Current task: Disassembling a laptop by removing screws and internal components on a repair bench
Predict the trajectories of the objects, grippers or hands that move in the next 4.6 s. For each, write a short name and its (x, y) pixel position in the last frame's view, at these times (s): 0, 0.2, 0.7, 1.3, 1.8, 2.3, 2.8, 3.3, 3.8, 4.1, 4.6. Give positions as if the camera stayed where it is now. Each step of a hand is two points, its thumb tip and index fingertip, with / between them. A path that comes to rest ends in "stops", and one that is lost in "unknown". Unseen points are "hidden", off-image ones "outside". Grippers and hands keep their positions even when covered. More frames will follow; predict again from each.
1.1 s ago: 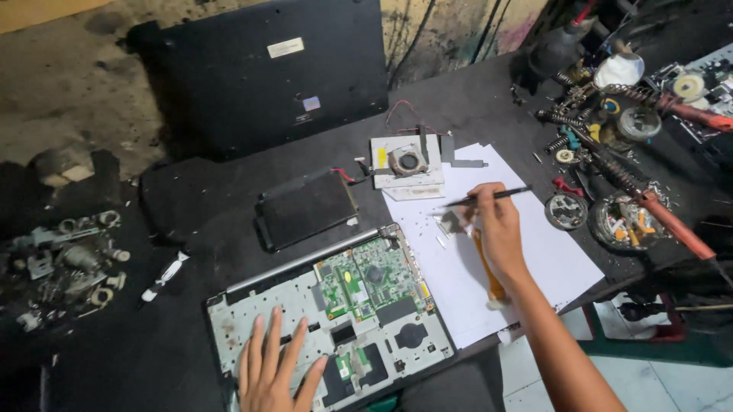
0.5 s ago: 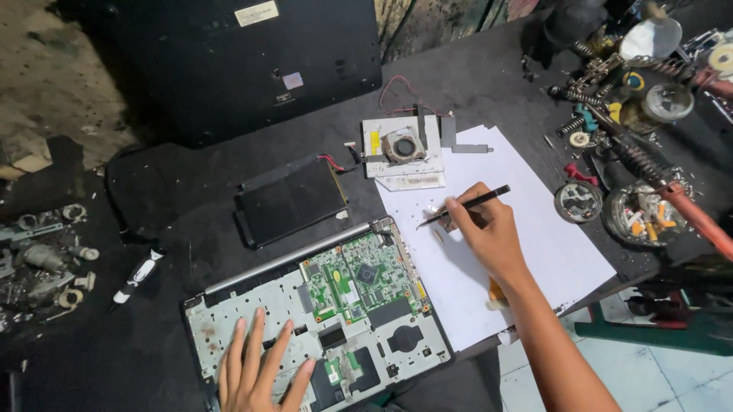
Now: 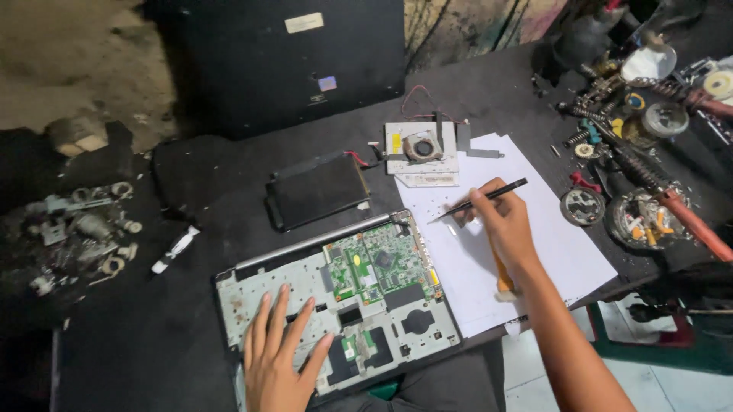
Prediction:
black precision screwdriver: (479, 200) (475, 194) (333, 214) (330, 225) (327, 228) (329, 231) (320, 243) (324, 239) (327, 234) (332, 230) (346, 219)
right hand: (471, 193)/(474, 204) (470, 187)/(474, 204) (318, 235)/(338, 176) (328, 234)/(333, 200) (323, 242)/(330, 208) (329, 252)/(328, 204) (317, 256)/(322, 225) (322, 254)/(324, 218) (334, 245)/(324, 212) (341, 242)/(333, 205) (344, 234)/(354, 200)

